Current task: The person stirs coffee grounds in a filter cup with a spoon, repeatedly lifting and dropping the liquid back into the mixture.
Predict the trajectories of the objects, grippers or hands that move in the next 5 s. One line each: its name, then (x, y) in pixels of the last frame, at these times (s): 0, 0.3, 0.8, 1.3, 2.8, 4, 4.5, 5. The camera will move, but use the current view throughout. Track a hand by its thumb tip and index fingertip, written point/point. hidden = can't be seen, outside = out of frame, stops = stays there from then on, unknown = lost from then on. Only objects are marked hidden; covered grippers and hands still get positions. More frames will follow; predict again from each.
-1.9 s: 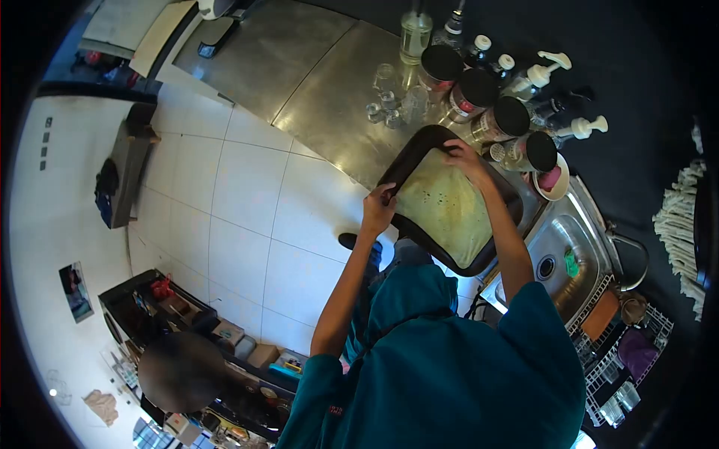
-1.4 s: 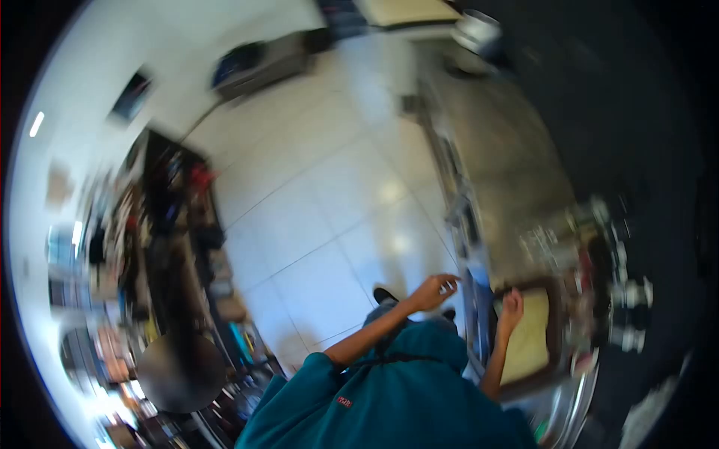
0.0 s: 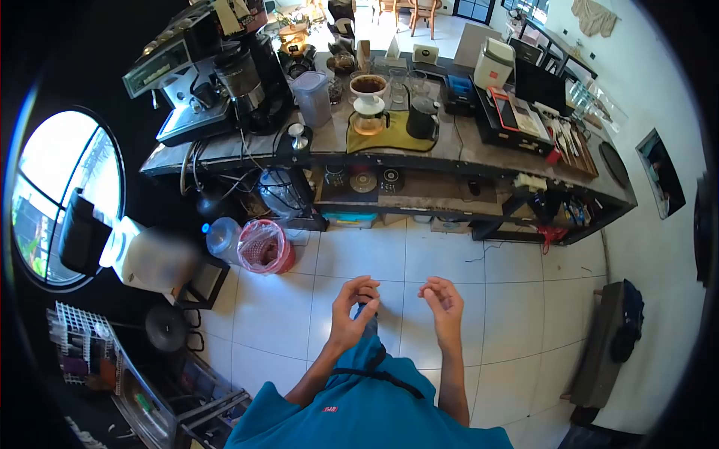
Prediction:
left hand: (376, 304)/(369, 278) (367, 200)/(363, 177) (375, 125)/(369, 120) (380, 112)/(373, 114) (359, 99)/(360, 107) (346, 85)/(355, 91) stops
right hand: (427, 294)/(429, 282) (404, 223)/(405, 214) (407, 100)/(413, 94) (387, 74)/(386, 75) (385, 73)/(383, 74) (383, 58)/(387, 61) (383, 64)/(389, 72) (388, 57)/(391, 66)

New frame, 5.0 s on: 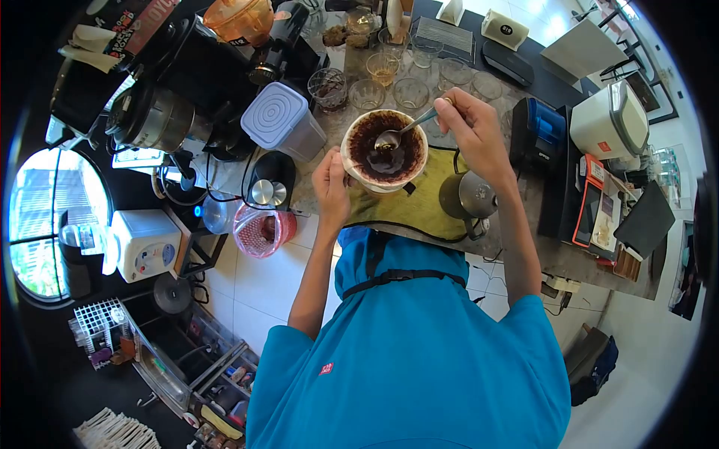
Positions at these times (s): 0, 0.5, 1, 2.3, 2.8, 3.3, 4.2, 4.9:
metal spoon: (409, 127) (413, 123) (410, 130) (405, 137) (412, 138) (409, 141) (402, 137) (415, 148)
left hand: (333, 153)/(354, 162) (323, 144)/(349, 151) (336, 146)/(355, 163) (353, 172)/(340, 148) (403, 180)/(387, 155) (401, 180)/(384, 153) (403, 185)/(387, 151) (394, 191)/(389, 163)
right hand: (440, 102)/(443, 120) (434, 106)/(442, 113) (448, 97)/(445, 117) (440, 115)/(438, 133) (431, 127)/(434, 136) (431, 128)/(436, 141) (407, 133)/(416, 139) (446, 139)/(444, 151)

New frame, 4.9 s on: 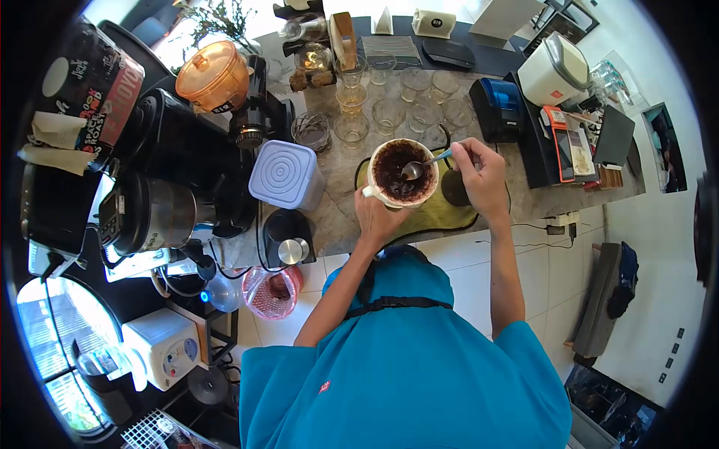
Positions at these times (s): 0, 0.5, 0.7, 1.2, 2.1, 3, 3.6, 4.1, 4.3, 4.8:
left hand: (412, 204)/(399, 182) (408, 203)/(393, 183) (409, 199)/(394, 179) (412, 202)/(393, 175) (344, 187)/(350, 179) (352, 177)/(357, 188) (356, 175)/(362, 187) (355, 173)/(374, 188) (355, 174)/(373, 188) (355, 168)/(371, 186)
right hand: (455, 146)/(454, 156) (445, 145)/(446, 160) (448, 147)/(450, 159) (422, 161)/(427, 159) (444, 146)/(444, 156) (447, 154)/(444, 168) (442, 161)/(446, 170) (454, 155)/(451, 165) (450, 158)/(451, 163) (437, 155)/(442, 158)

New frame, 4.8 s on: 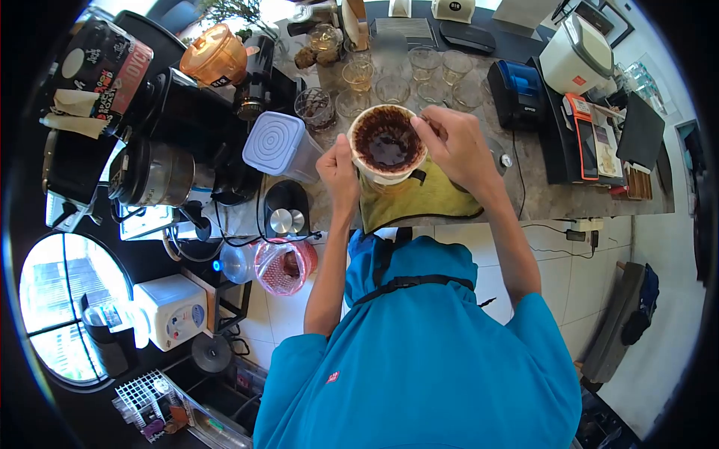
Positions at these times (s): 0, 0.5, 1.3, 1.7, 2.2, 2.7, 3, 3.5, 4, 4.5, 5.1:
metal spoon: (416, 128) (413, 120) (421, 113) (422, 107) (420, 122) (425, 121) (421, 124) (424, 111) (419, 117) (419, 133) (410, 143)
left hand: (339, 137)/(358, 158) (336, 131)/(361, 145) stops
right hand: (417, 122)/(426, 127) (424, 97)/(437, 112) (436, 85)/(444, 104) (436, 86)/(451, 101) (441, 99)/(448, 118) (440, 105)/(455, 117) (438, 102)/(447, 120) (446, 92)/(458, 100) (434, 93)/(442, 109) (431, 116)/(440, 124) (422, 137)/(428, 134)

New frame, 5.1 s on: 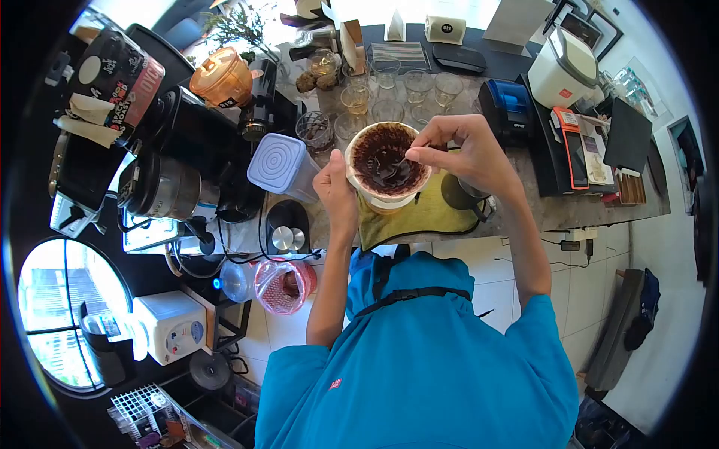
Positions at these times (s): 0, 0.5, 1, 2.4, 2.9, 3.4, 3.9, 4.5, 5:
metal spoon: (402, 162) (400, 156) (416, 145) (412, 136) (411, 141) (414, 132) (416, 137) (402, 159) (402, 161)
right hand: (412, 156)/(418, 153) (401, 143)/(414, 140) (426, 131)/(428, 128) (422, 127)/(427, 127) (429, 108)/(435, 128) (427, 116)/(436, 122) (438, 109)/(439, 129) (414, 158)/(407, 151) (416, 150)/(419, 146)

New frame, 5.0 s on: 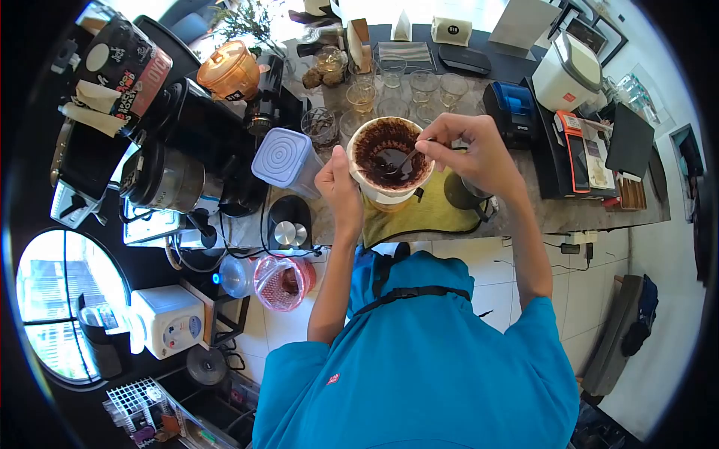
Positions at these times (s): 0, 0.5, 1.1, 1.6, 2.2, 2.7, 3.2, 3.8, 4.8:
metal spoon: (409, 157) (414, 141) (419, 149) (423, 144) (421, 136) (417, 139) (416, 138) (423, 128) (426, 126)
right hand: (423, 148)/(426, 144) (419, 135)/(425, 129) (436, 133)/(430, 129) (451, 128)/(453, 112) (424, 129)/(444, 136) (438, 108)/(449, 133) (424, 115)/(437, 132) (447, 103)/(456, 121) (453, 106)/(455, 119)

